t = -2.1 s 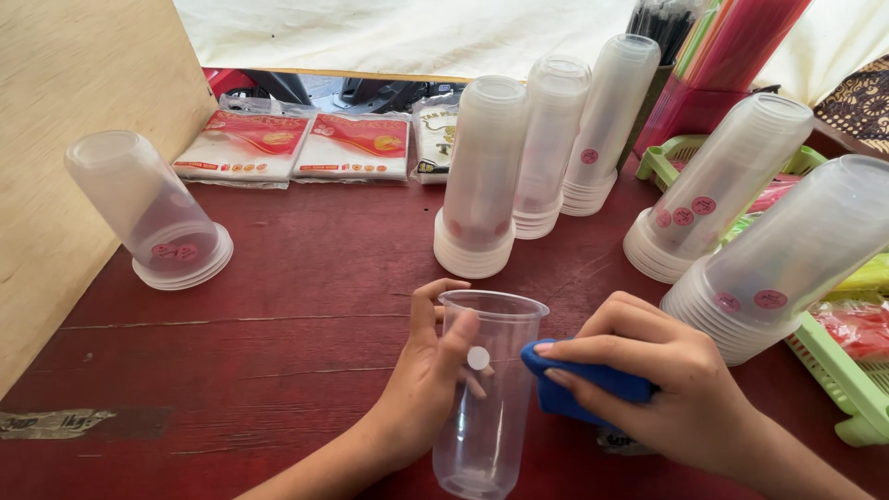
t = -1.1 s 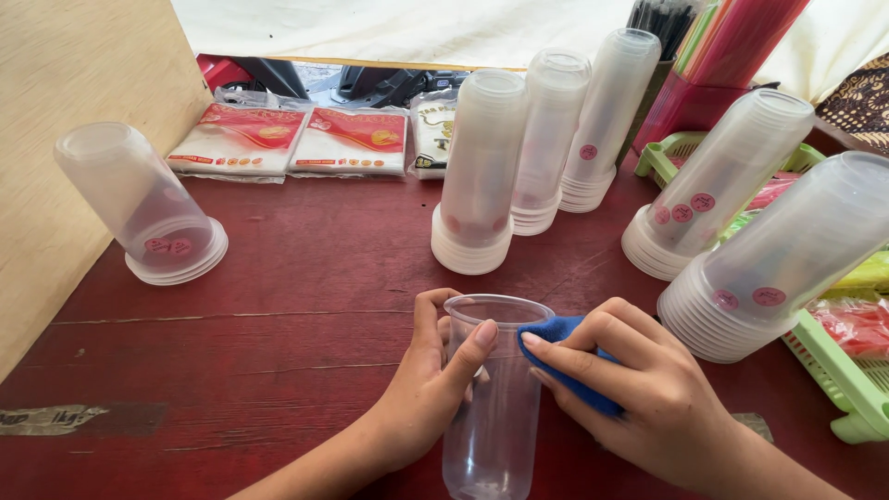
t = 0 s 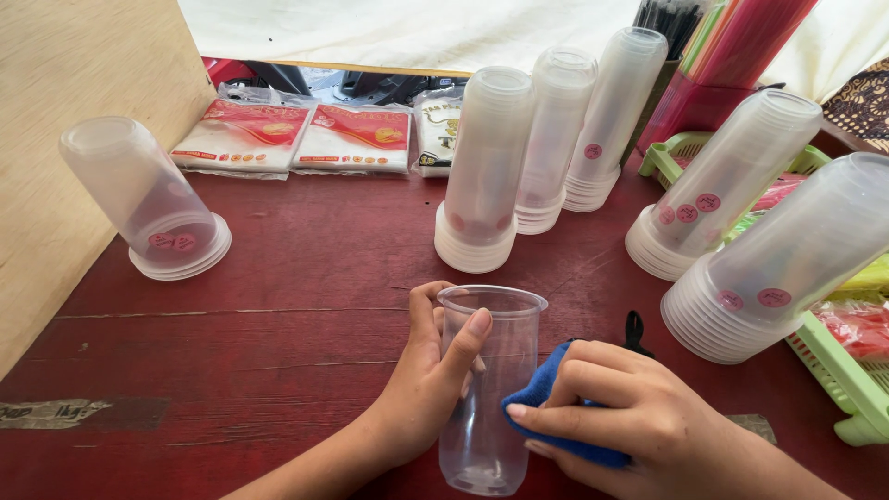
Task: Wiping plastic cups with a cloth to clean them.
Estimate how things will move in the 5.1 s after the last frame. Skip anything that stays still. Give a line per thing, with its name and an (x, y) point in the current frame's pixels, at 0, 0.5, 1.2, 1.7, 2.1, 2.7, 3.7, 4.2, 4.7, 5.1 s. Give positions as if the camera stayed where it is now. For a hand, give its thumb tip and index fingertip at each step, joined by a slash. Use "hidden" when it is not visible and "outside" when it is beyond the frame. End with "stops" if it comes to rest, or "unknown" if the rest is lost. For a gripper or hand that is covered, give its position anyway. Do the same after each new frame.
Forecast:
clear plastic cup: (488, 390) (487, 390) (487, 391) (494, 395) (500, 400) (513, 405) (507, 405) stops
blue cloth: (568, 406) (570, 420) (574, 432) (589, 423) (612, 380) (590, 356) (582, 380) (579, 406) (581, 425) (579, 439)
left hand: (479, 317)/(462, 302) (480, 316)/(464, 301) (481, 317)/(465, 299) (484, 318)/(473, 311) (476, 322)/(482, 304) (503, 336)/(494, 324) (503, 337)/(490, 319) stops
right hand: (532, 444)/(508, 418) (531, 470)/(504, 447) (534, 496)/(505, 467) (562, 448)/(530, 432) (582, 353)/(563, 330) (569, 354)/(558, 325) (546, 406)/(530, 381) (550, 439)/(527, 417) (548, 461)/(522, 445) (548, 487)/(521, 463)

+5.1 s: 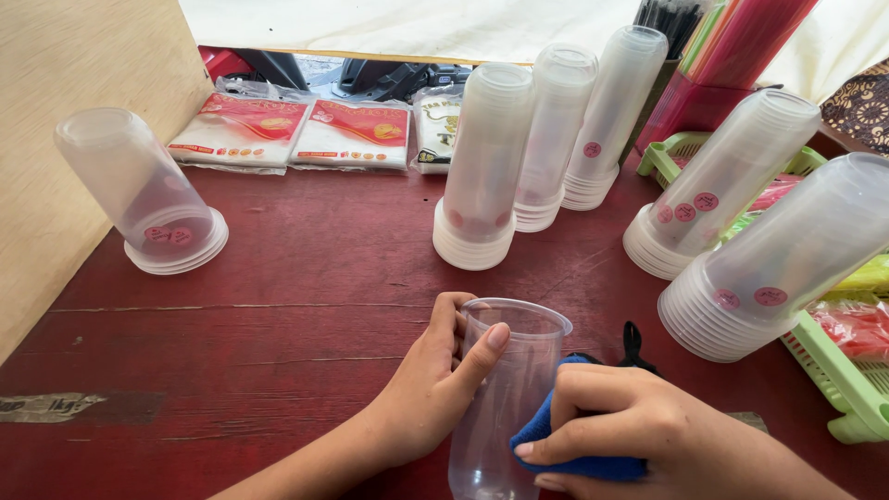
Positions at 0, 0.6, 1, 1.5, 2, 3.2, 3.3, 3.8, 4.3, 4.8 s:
blue cloth: (578, 436) (581, 458) (587, 429) (611, 370) (586, 349) (589, 387) (586, 397) (594, 436) (621, 445) (628, 414)
right hand: (546, 484)/(519, 460) outside (557, 446)/(530, 427) (580, 326)/(574, 302) (560, 354)/(545, 321) (545, 402)/(529, 384) (546, 416)/(527, 395) (550, 463)/(522, 450) (600, 484)/(552, 483) (582, 366)/(555, 369)

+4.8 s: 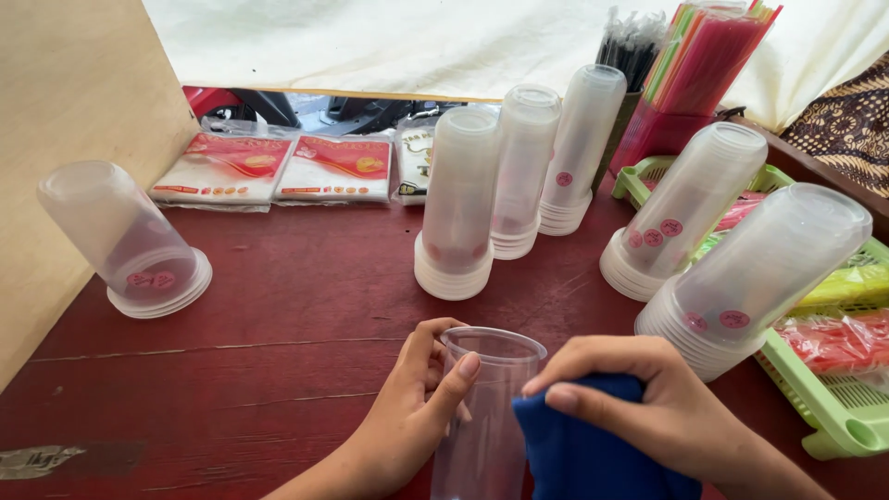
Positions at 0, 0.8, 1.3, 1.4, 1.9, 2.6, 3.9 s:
blue cloth: (594, 444) (572, 430) (574, 428) (574, 429) (561, 428) (567, 435) (566, 392)
left hand: (471, 359)/(466, 326) (464, 358)/(470, 333) (472, 375)/(459, 319) (470, 374)/(462, 315) (469, 375)/(464, 326) (473, 372)/(467, 322) (477, 376)/(470, 326)
right hand: (549, 399)/(526, 401) (523, 386)/(515, 354) (535, 380)/(511, 350) (533, 388)/(507, 361) (526, 440)/(491, 426) outside (555, 372)/(540, 334)

